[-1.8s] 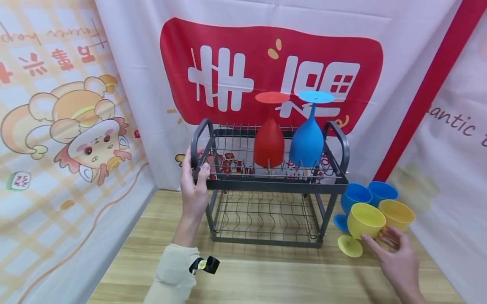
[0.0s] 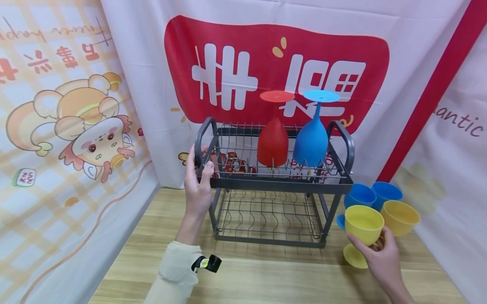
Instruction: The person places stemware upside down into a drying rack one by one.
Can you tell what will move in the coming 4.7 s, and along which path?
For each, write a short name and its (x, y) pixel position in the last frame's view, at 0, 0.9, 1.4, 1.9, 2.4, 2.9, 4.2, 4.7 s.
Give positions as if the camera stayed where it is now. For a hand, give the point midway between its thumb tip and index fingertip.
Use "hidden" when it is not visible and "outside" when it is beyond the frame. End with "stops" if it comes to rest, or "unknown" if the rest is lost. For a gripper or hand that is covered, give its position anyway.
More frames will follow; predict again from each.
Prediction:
light yellow plastic goblet: (362, 230) (347, 232) (318, 231) (294, 234) (287, 232) (278, 217) (279, 230) (291, 229)
left hand: (201, 152) (194, 179) (238, 203) (272, 223) (268, 223) (255, 215) (277, 239) (216, 200)
right hand: (358, 227) (337, 225) (305, 229) (281, 234) (276, 233) (280, 234) (274, 232) (283, 227)

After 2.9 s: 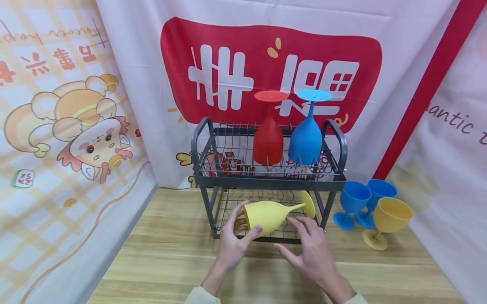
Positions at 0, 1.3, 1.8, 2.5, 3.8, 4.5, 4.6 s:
light yellow plastic goblet: (274, 215) (275, 228) (286, 226) (287, 229) (350, 229) (389, 189) (395, 175)
left hand: (252, 213) (273, 237) (213, 199) (194, 149) stops
right hand: (276, 231) (270, 229) (279, 225) (280, 228) (344, 228) (383, 188) (387, 177)

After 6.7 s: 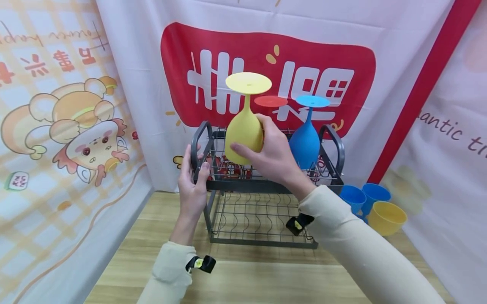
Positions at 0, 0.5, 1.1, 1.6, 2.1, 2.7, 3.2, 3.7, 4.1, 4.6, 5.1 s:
light yellow plastic goblet: (245, 128) (230, 124) (226, 136) stops
right hand: (238, 131) (222, 128) (222, 142) (222, 144) (224, 141) (256, 147) (311, 161) (359, 181) (383, 194) (395, 207) (397, 212)

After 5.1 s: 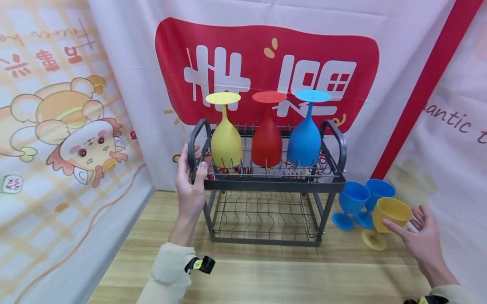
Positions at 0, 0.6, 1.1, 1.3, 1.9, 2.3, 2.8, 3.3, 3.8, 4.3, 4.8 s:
golden yellow plastic goblet: (388, 219) (389, 218) (388, 220) (389, 220) (390, 221) (376, 222) (360, 223) (340, 224) (311, 223) (289, 229) (281, 233)
right hand: (402, 210) (384, 213) (384, 215) (382, 215) (380, 216) (368, 215) (352, 215) (333, 217) (305, 217) (281, 224) (273, 230)

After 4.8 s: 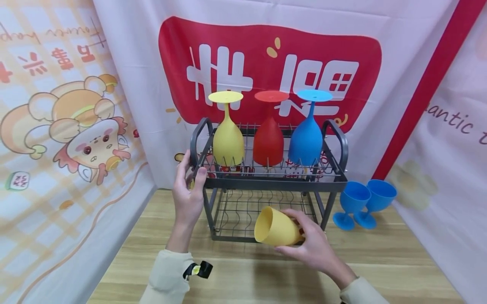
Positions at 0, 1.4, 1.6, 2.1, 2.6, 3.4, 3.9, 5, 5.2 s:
golden yellow plastic goblet: (282, 231) (284, 230) (284, 229) (278, 221) (283, 226) (280, 228) (280, 229) (289, 229) (294, 224)
left hand: (193, 159) (271, 225) (268, 223) (260, 217) (263, 229) (273, 235) (273, 236) (213, 220) (214, 219)
right hand: (274, 228) (273, 229) (274, 231) (280, 234) (279, 228) (276, 228) (275, 229) (284, 225) (290, 217)

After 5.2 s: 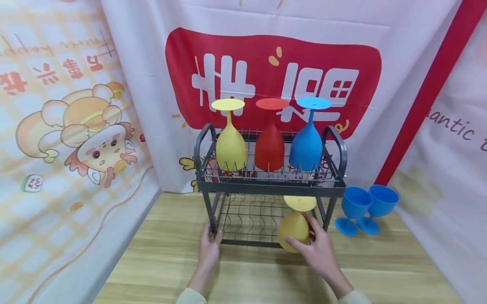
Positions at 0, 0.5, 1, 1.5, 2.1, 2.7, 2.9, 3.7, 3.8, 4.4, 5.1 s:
golden yellow plastic goblet: (294, 227) (299, 214) (298, 212) (295, 206) stops
right hand: (290, 221) (296, 211) (294, 208) (294, 203) (294, 207) (317, 225) (334, 225) (355, 212) (356, 212) (352, 206) (352, 204)

